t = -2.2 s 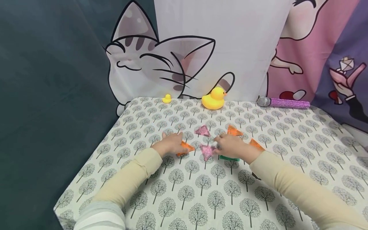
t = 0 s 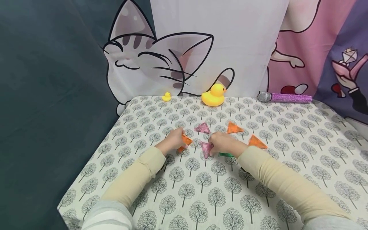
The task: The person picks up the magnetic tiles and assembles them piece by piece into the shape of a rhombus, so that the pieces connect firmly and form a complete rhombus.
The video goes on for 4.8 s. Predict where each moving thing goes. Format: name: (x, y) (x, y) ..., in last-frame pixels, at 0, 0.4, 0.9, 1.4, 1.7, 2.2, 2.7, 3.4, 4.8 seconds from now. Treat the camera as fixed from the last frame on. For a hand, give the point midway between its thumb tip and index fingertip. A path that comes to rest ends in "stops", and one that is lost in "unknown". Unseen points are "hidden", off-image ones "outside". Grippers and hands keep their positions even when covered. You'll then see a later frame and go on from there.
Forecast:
orange triangular magnetic tile: (185, 142) (192, 148) (198, 152) (201, 152) stops
pink triangular magnetic tile: (203, 128) (203, 128) (203, 128) (203, 128) (203, 128) (203, 128) (201, 128) (202, 132) (209, 142)
left hand: (185, 141) (190, 146) (197, 148) (200, 143) (202, 144) (202, 146) (202, 146) (202, 146) (205, 144)
right hand: (210, 153) (210, 153) (210, 154) (210, 154) (210, 154) (207, 138) (204, 132) (204, 131) (210, 144)

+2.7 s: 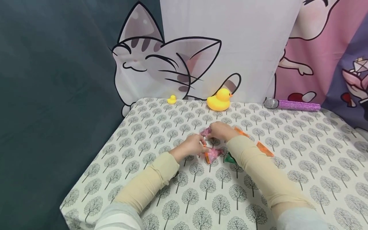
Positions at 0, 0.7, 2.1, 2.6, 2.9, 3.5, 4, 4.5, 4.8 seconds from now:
pink triangular magnetic tile: (206, 132) (208, 136) (215, 147) (219, 150) (219, 146) stops
green triangular magnetic tile: (231, 158) (231, 158) (231, 158) (231, 158) (231, 158) (231, 158) (237, 158) (240, 159) (240, 158)
left hand: (207, 150) (207, 151) (210, 149) (211, 148) (216, 145) (228, 155) (229, 162) stops
right hand: (209, 136) (209, 135) (215, 148) (218, 148) (222, 147) (236, 144) (254, 147) (257, 151) (259, 148)

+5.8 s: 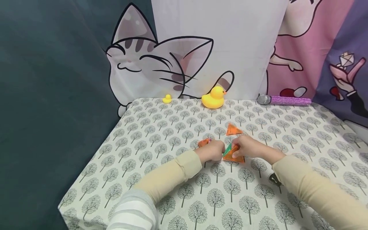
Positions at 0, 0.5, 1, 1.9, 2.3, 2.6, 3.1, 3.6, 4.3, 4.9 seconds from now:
orange triangular magnetic tile: (233, 130) (233, 130) (233, 130) (230, 129) (229, 129) (230, 130) (236, 126) (237, 134) (239, 146) (238, 148)
right hand: (234, 156) (233, 154) (237, 145) (232, 132) (230, 135) (233, 136) (239, 133) unknown

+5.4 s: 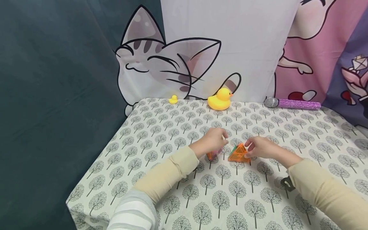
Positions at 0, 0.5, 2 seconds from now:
green triangular magnetic tile: (233, 150) (234, 150) (226, 151)
left hand: (228, 141) (208, 140) (218, 146)
right hand: (246, 153) (244, 152) (234, 151)

